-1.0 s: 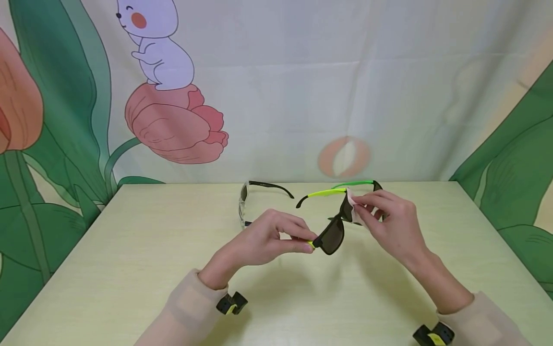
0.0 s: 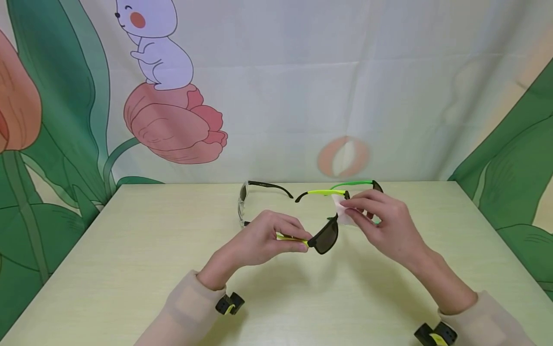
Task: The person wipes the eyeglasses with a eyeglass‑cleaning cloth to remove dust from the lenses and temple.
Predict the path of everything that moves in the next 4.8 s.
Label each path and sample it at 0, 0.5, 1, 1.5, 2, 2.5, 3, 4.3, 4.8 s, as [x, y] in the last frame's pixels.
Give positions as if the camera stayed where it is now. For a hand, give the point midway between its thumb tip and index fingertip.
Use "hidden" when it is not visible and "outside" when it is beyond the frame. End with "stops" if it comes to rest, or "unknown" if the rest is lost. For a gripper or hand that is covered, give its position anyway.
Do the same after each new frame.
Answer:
black sunglasses with neon yellow temples: [334, 221] [333, 227] [335, 232] [337, 234] [339, 229] [335, 228] [331, 223] [336, 215] [340, 222]
small pale pink cleaning cloth: [342, 210] [338, 218] [341, 230] [343, 234] [344, 230] [338, 229] [332, 224] [310, 222] [314, 221]
left hand: [300, 239] [300, 241] [299, 241] [299, 231] [284, 204] [293, 214] [292, 211] [295, 214] [300, 219]
right hand: [330, 207] [326, 219] [326, 225] [328, 227] [331, 223] [329, 220] [324, 220] [305, 222] [305, 221]

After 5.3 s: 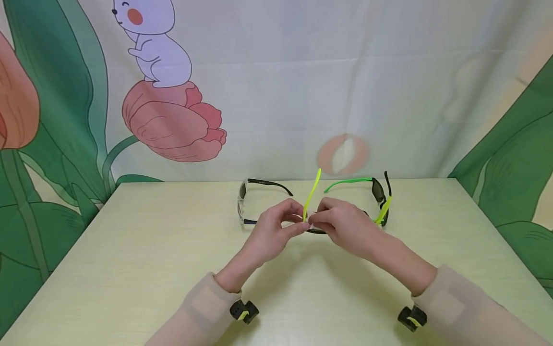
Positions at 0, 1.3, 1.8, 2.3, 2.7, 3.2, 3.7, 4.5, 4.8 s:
black sunglasses with neon yellow temples: [339, 220] [337, 219] [340, 220] [337, 218] [338, 220] [337, 220] [329, 215] stops
small pale pink cleaning cloth: [311, 220] [317, 221] [313, 217] [312, 219] [318, 217] [311, 220] [327, 212] [336, 213] [338, 213]
right hand: [303, 221] [308, 221] [306, 216] [304, 221] [311, 219] [303, 220] [315, 206] [327, 212] [332, 212]

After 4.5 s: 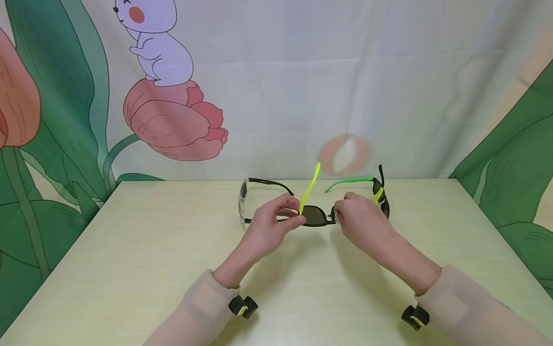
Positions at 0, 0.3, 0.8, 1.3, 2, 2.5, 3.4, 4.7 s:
black sunglasses with neon yellow temples: [330, 217] [331, 219] [329, 220] [330, 222] [326, 226] [327, 226] [320, 227] [312, 231]
small pale pink cleaning cloth: [337, 213] [339, 213] [337, 215] [335, 217] [336, 220] [336, 223] hidden [326, 223]
left hand: [295, 211] [296, 212] [296, 212] [296, 212] [294, 215] [295, 215] [289, 213] [281, 211]
right hand: [328, 212] [333, 212] [337, 211] [328, 216] [338, 217] [330, 219] [331, 221] [323, 220]

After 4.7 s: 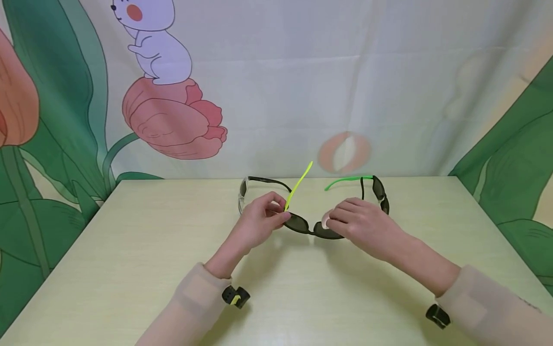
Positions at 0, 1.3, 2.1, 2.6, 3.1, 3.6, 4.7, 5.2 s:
black sunglasses with neon yellow temples: [312, 229] [309, 227] [307, 230] [298, 227] [300, 211] [297, 210] [291, 209] [291, 210]
small pale pink cleaning cloth: [326, 221] [334, 229] [331, 235] [323, 241] [321, 240] [315, 239] [318, 232] [315, 239]
left hand: [281, 209] [277, 206] [276, 205] [277, 195] [278, 198] [286, 200] stops
right hand: [322, 218] [335, 222] [331, 224] [321, 229] [316, 231] [308, 233] [312, 232] [304, 235]

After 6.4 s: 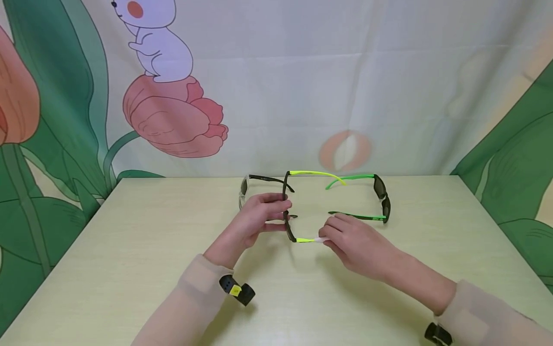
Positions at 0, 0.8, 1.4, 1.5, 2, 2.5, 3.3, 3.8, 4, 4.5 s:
small pale pink cleaning cloth: [322, 239] [337, 232] [314, 239] [313, 239] [321, 237] [338, 235] [330, 240] [315, 244] [315, 245] [330, 243]
right hand: [313, 233] [326, 226] [306, 233] [304, 233] [309, 233] [327, 229] [319, 233] [305, 239] [306, 240] [318, 237]

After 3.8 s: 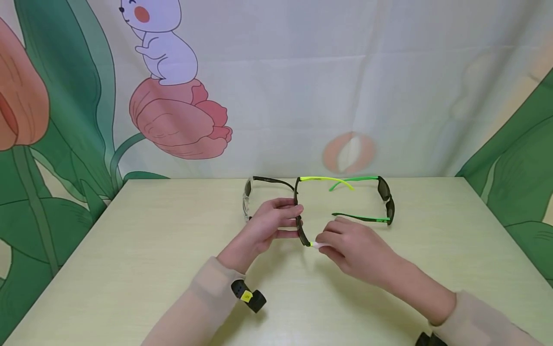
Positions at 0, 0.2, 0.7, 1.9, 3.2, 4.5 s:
black sunglasses with neon yellow temples: [301, 211] [302, 213] [292, 214] [297, 226] [298, 227] [312, 237]
small pale pink cleaning cloth: [318, 245] [318, 246] [334, 244] [363, 209] [349, 203] [332, 203]
left hand: [293, 201] [293, 202] [284, 203] [291, 212] [292, 214] [307, 222]
right hand: [309, 240] [309, 241] [321, 239] [337, 195] [336, 202] [326, 204]

